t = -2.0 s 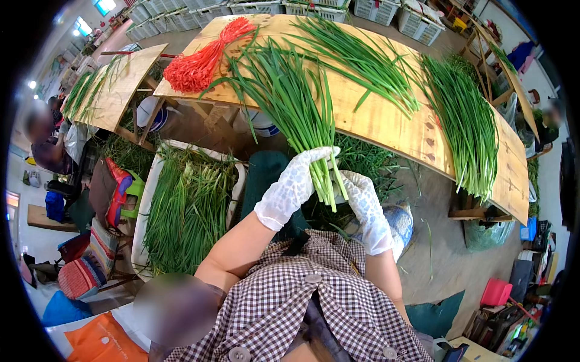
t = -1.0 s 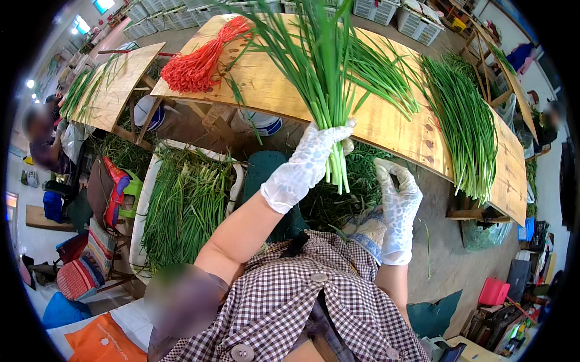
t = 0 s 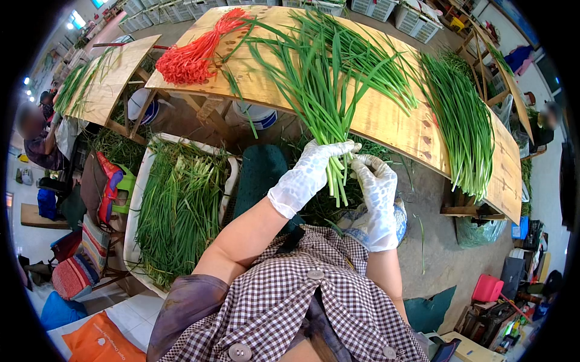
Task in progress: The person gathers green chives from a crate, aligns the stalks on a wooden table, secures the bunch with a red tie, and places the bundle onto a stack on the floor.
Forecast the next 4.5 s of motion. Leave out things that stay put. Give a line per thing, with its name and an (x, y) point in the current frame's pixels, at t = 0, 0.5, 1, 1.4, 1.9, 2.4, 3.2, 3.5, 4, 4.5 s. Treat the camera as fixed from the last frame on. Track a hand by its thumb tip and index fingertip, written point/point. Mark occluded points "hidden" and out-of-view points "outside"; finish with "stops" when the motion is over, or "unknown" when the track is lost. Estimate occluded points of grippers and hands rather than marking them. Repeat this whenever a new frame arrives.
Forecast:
handful of green chives: (324, 107) (306, 100) (317, 82) outside (305, 68) (299, 100) (301, 96) (290, 58) (282, 75) (300, 90)
left hand: (348, 142)/(348, 139) (336, 131)/(334, 124) (346, 117)/(341, 105) (264, 8)/(274, 9) (329, 97)/(323, 106) (333, 141)/(328, 137) (339, 139)/(331, 131) (323, 94)/(329, 95) (320, 113)/(320, 117) (334, 125)/(332, 122)
right hand: (359, 160)/(355, 160) (366, 176)/(366, 178) (338, 183)/(337, 185) (248, 86)/(249, 79) (403, 108)/(410, 105) (343, 160)/(339, 161) (344, 161)/(348, 155) (401, 111)/(407, 114) (406, 99)/(407, 99) (352, 156)/(355, 148)

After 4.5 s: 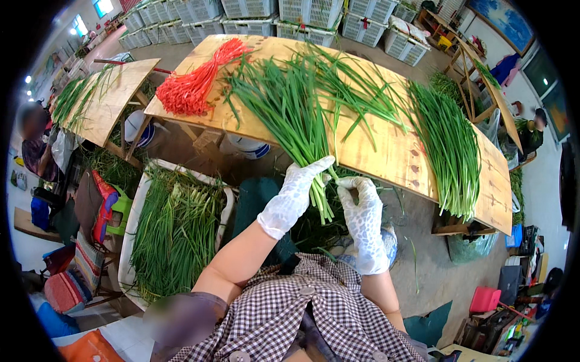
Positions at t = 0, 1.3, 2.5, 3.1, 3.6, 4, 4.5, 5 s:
handful of green chives: (295, 127) (277, 128) (291, 127) (279, 123) (293, 135) (280, 125) (290, 120) (282, 130)
single chive stalk: hidden hidden hidden hidden hidden hidden (386, 92) (376, 126)
left hand: (327, 160)/(325, 158) (303, 156)/(307, 147) (328, 166)/(323, 158) (309, 161)/(311, 155) (326, 174)/(324, 167) (313, 156)/(307, 148) (308, 158)/(313, 147) (317, 164)/(313, 161)
right hand: (343, 190)/(346, 182) (336, 162)/(340, 164) (334, 203)/(333, 195) (405, 130)/(405, 136) (341, 200)/(340, 190) (336, 224)/(342, 222) (401, 120)/(399, 125) (365, 187)/(358, 181)

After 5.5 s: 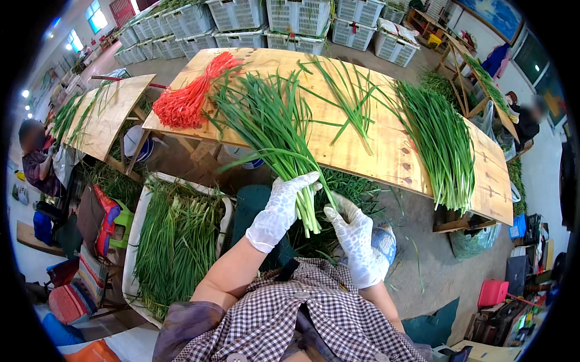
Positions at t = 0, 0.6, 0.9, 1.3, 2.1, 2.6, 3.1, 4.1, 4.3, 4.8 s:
handful of green chives: (279, 140) (280, 149) (282, 144) (284, 147) (280, 139) (220, 103) (321, 130) (320, 123) (337, 114) (342, 137)
left hand: (313, 174)/(310, 167) (306, 189)/(304, 183) (306, 183)/(305, 176) (311, 186)/(308, 180) (314, 175)/(310, 168) (257, 143)/(252, 134) (342, 167)/(339, 159) (346, 161)/(341, 153) (358, 161)/(357, 157) (367, 170)/(376, 171)
right hand: (325, 210)/(334, 192) (447, 146)/(433, 140) (350, 219)/(349, 220) (313, 206)/(320, 201) (324, 200)/(324, 197) (361, 135)/(362, 139) (349, 194)/(345, 190) (360, 204)/(357, 195) (363, 191)/(365, 183) (384, 198)/(385, 178)

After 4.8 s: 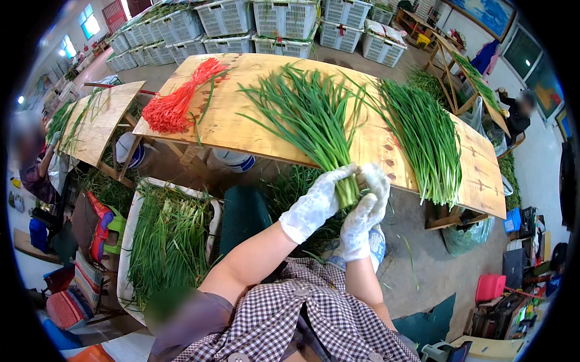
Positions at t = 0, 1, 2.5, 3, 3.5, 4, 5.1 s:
handful of green chives: (319, 136) (312, 135) (458, 145) (435, 144) hidden hidden hidden
left hand: (347, 168)/(357, 168) (343, 187)/(350, 183) (339, 114)/(339, 88) (426, 139)/(435, 116) (456, 167)/(451, 167) (453, 171)/(453, 167) (379, 153)/(373, 148)
right hand: (361, 192)/(362, 174) (339, 180)/(356, 163) (503, 199)/(500, 183) (451, 168)/(456, 161) (472, 177)/(467, 184) (462, 173)/(462, 167) (458, 172)/(462, 163)

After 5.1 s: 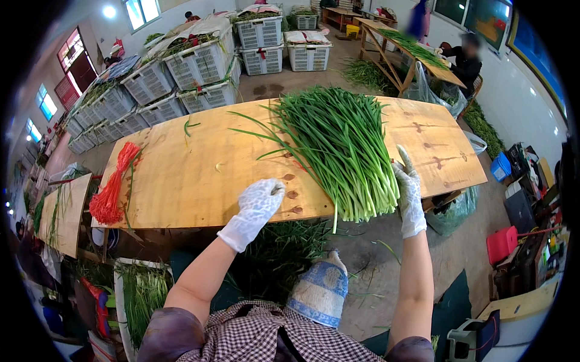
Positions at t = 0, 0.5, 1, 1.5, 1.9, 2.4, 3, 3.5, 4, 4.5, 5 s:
single red tie: (298, 165) (312, 180) (325, 168) (340, 155) (352, 144) (359, 146) (358, 147) (360, 147) (360, 144) (357, 144) (348, 138)
left hand: (284, 187)/(278, 183) (308, 181)/(304, 183) (360, 141)/(337, 141) (366, 169)/(342, 151) (355, 148)/(351, 142) (362, 157)/(361, 146) (359, 151)/(355, 141) (357, 149)/(353, 144) (356, 154)/(354, 145) (353, 148)/(355, 140) (345, 139)/(345, 130)
right hand: (395, 167)/(398, 153) (396, 167)/(395, 161) (362, 149)/(360, 143) (358, 148)/(356, 145) (357, 150)/(357, 144) (363, 149)/(368, 134) (360, 156)/(369, 134) (364, 153)/(366, 149) (363, 147)/(364, 145) (358, 146)/(361, 145) (354, 142)/(356, 142)

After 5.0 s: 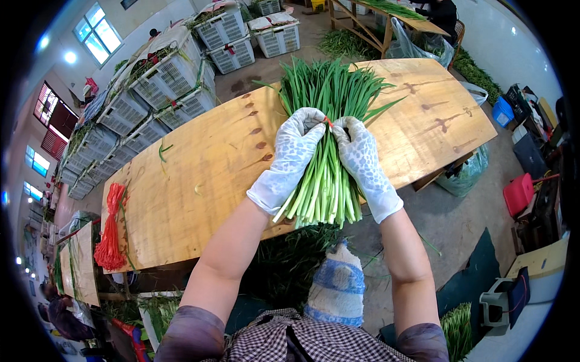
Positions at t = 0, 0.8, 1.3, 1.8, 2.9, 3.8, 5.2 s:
large bunch of green chives: (326, 143) (323, 141) (332, 143) (332, 141) (274, 233) (66, 200) (147, 216)
single red tie: (328, 122) (324, 126) (340, 131) (337, 130) (291, 264) (102, 249) (142, 229)
left hand: (323, 125)/(320, 115) (320, 129)/(304, 113) (333, 134)/(325, 115) (344, 138)/(334, 104) (271, 271)/(281, 254) (61, 208)/(57, 171) (117, 214)/(103, 172)
right hand: (336, 126)/(338, 126) (332, 127)/(336, 129) (345, 132)/(345, 120) (349, 126)/(343, 124) (292, 288)/(300, 255) (70, 225)/(61, 175) (177, 213)/(186, 194)

